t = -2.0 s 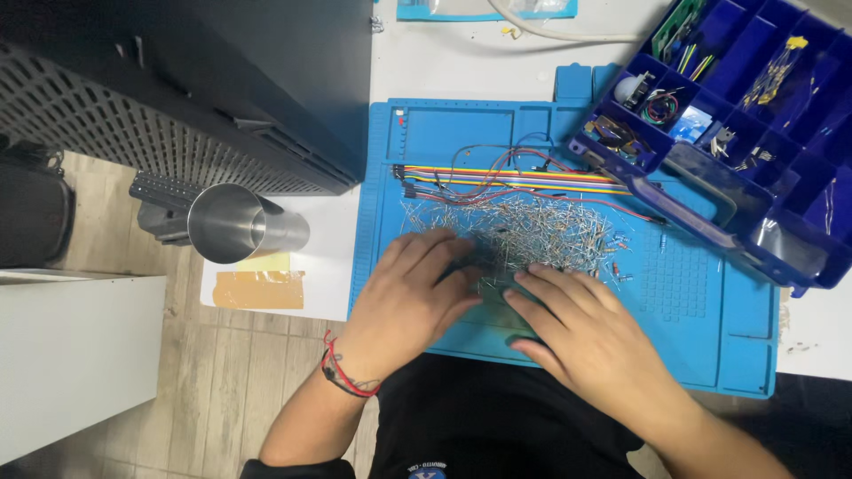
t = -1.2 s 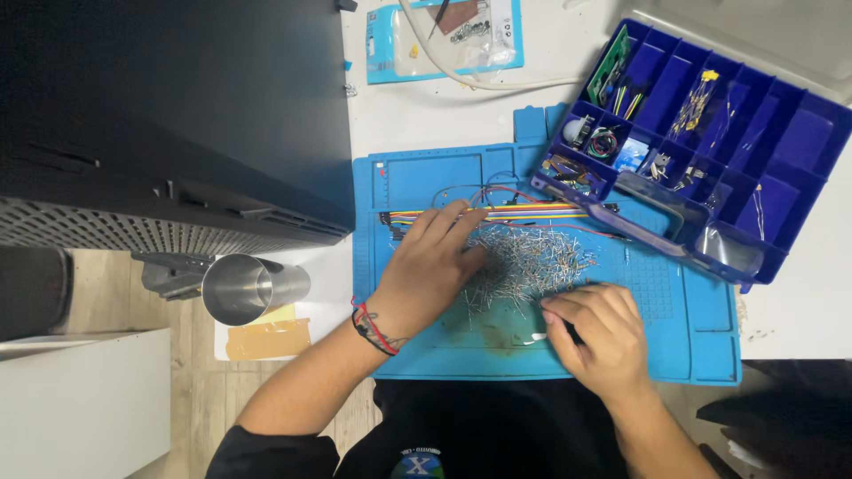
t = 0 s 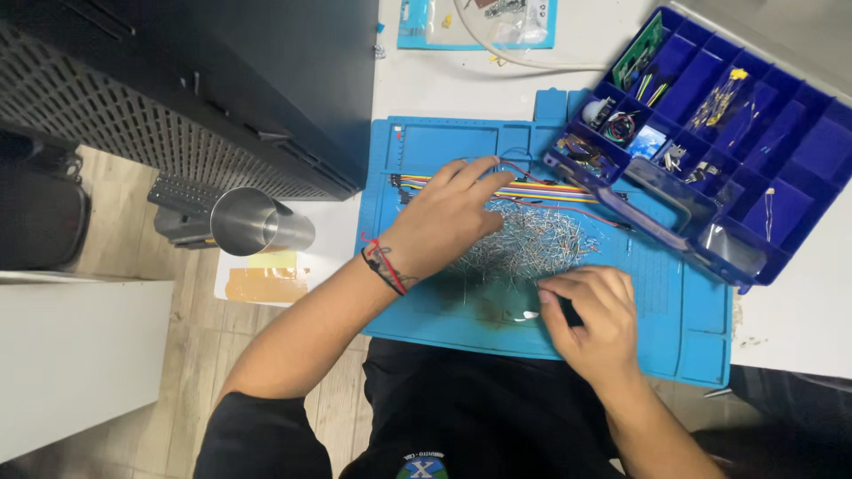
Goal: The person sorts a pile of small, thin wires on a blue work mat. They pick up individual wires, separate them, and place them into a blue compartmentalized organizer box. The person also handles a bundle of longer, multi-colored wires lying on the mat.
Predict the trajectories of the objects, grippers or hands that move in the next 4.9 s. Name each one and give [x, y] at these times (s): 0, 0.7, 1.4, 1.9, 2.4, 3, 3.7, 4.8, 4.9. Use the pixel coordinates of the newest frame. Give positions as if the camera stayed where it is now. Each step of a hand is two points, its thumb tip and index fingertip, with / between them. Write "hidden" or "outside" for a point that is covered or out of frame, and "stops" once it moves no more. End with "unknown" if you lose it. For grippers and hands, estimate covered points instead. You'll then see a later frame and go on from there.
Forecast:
small thin wire component: hidden hidden [562, 234] [733, 182] hidden hidden hidden hidden hidden
left hand: [495, 222]/[496, 219] [493, 239]/[497, 227] [518, 237]/[531, 228] [512, 222]/[518, 210] [508, 216]/[514, 202] [500, 212]/[502, 197] [495, 243]/[484, 244] [515, 216]/[519, 201] [514, 212]/[517, 206]
right hand: [541, 290]/[540, 288] [538, 281]/[538, 272] [571, 237]/[573, 239] [719, 190]/[745, 185] [432, 390]/[429, 318] [496, 319]/[506, 278] [512, 306]/[529, 256] [532, 211]/[530, 205] [533, 211]/[533, 203]

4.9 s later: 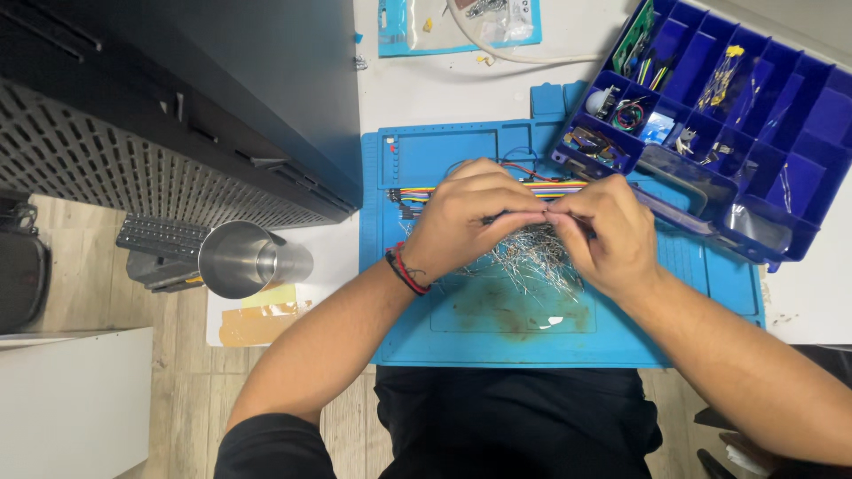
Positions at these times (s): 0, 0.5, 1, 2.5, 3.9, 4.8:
small thin wire component: [547, 212] [546, 213] [547, 209] [550, 215] [718, 127] hidden
left hand: [540, 217]/[544, 210] [539, 216]/[543, 216] [539, 211]/[543, 206] [542, 217]/[543, 216] [537, 210]/[538, 196] [543, 225]/[535, 227]
right hand: [553, 213]/[553, 205] [549, 207]/[548, 208] [549, 206]/[551, 204] [550, 212]/[560, 213] [772, 109]/[740, 128] unknown

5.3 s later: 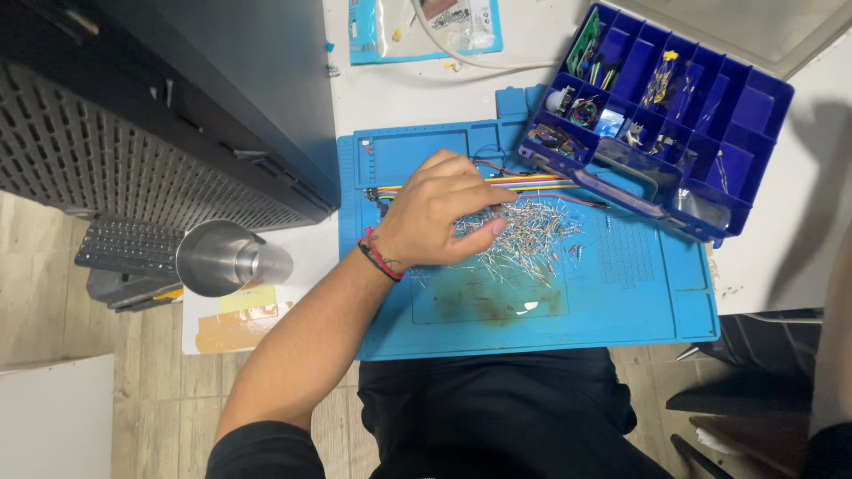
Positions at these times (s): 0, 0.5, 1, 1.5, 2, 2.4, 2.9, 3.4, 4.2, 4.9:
small thin wire component: hidden hidden [501, 188] [506, 196] [507, 203] [508, 200] [513, 202] [511, 210] [507, 189] [509, 190]
left hand: [504, 218]/[510, 203] [492, 240]/[481, 240] [495, 193]/[499, 191] [503, 199]/[507, 195] [504, 208]/[507, 207] [505, 207]/[509, 202] [510, 214]/[515, 205] [509, 217]/[512, 208] [497, 189]/[506, 183] [503, 193]/[503, 189]

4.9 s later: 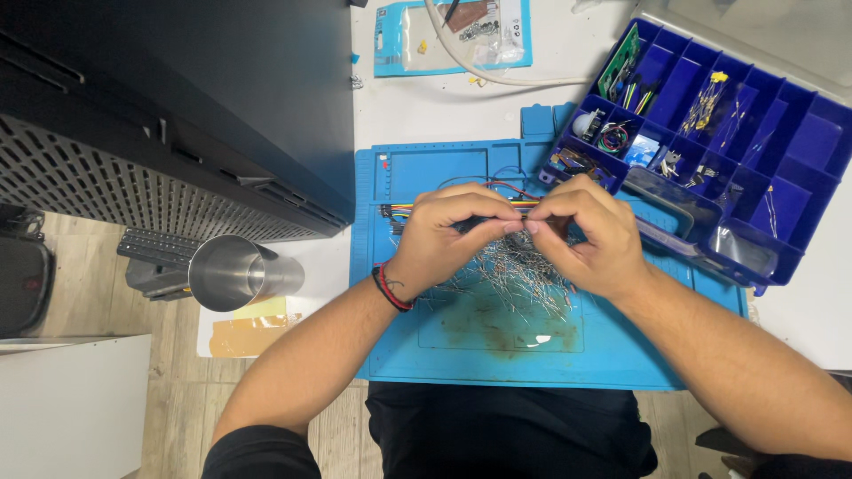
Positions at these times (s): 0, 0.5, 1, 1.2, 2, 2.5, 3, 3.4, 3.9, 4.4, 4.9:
small thin wire component: [524, 220] [527, 225] [527, 229] [527, 228] [527, 219] [751, 102] hidden hidden hidden hidden hidden
left hand: [518, 224]/[518, 220] [520, 229]/[519, 223] [517, 227]/[525, 224] [518, 227]/[524, 225] [517, 221]/[527, 217] [512, 215]/[516, 201] [513, 218]/[515, 203] [506, 211]/[510, 195] [505, 211]/[511, 197] [519, 235]/[518, 214] [513, 225]/[520, 216]
right hand: [530, 216]/[534, 215] [527, 225]/[536, 221] [525, 226]/[533, 225] [526, 225]/[532, 225] [525, 217]/[530, 218] [752, 116]/[758, 108] [675, 132]/[679, 113] [491, 275]/[496, 245] [487, 264]/[490, 255] [524, 222]/[521, 218] [525, 217]/[523, 210]

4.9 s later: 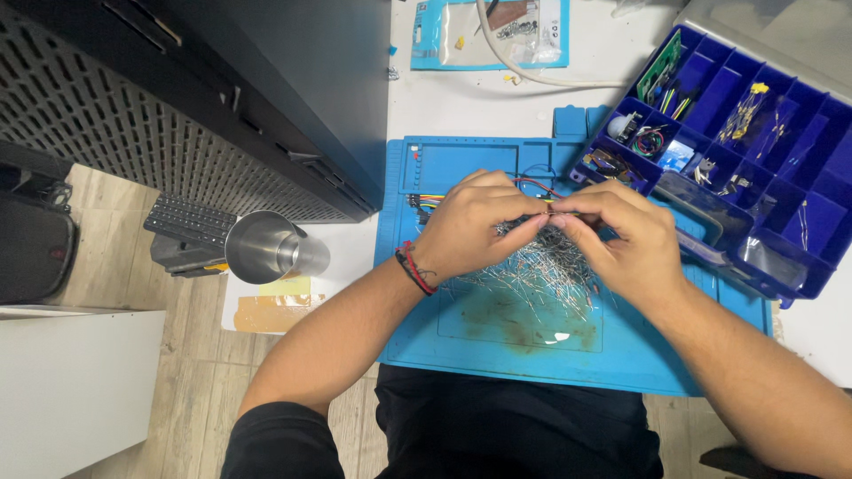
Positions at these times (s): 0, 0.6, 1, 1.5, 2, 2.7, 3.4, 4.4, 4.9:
left hand: [543, 221]/[551, 212] [540, 220]/[553, 213] [543, 216]/[556, 207] [546, 213]/[558, 208] [535, 209]/[537, 214] [550, 220]/[555, 214] [535, 204]/[540, 199] [544, 218]/[550, 216] [544, 218]/[550, 211]
right hand: [555, 213]/[554, 206] [554, 213]/[551, 209] [552, 222]/[557, 214] [565, 211]/[568, 207] [569, 211]/[576, 214] [566, 215]/[574, 221] [555, 228]/[565, 201] [557, 214]/[555, 217] [556, 216]/[559, 211]

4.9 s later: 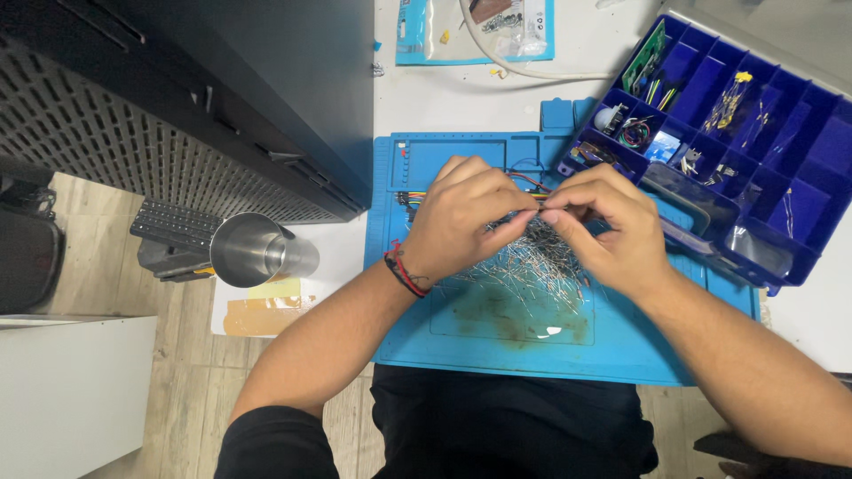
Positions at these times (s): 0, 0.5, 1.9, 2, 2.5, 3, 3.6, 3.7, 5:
small thin wire component: hidden hidden hidden hidden hidden [501, 260] [515, 252] [528, 244] [518, 263]
left hand: [532, 212]/[537, 205] [532, 207]/[538, 199] [445, 282]/[442, 258] [437, 290]/[436, 267] [468, 278]/[464, 282] [497, 265]/[493, 262] [504, 264]/[501, 258] [503, 264]/[499, 258] [510, 270]/[508, 266]
right hand: [544, 209]/[547, 204] [565, 199]/[561, 198] [521, 254]/[519, 237] [520, 255]/[518, 238] [522, 250]/[517, 235] [509, 263]/[504, 248] [524, 252]/[525, 247] [531, 249]/[533, 244] [519, 262]/[521, 261]

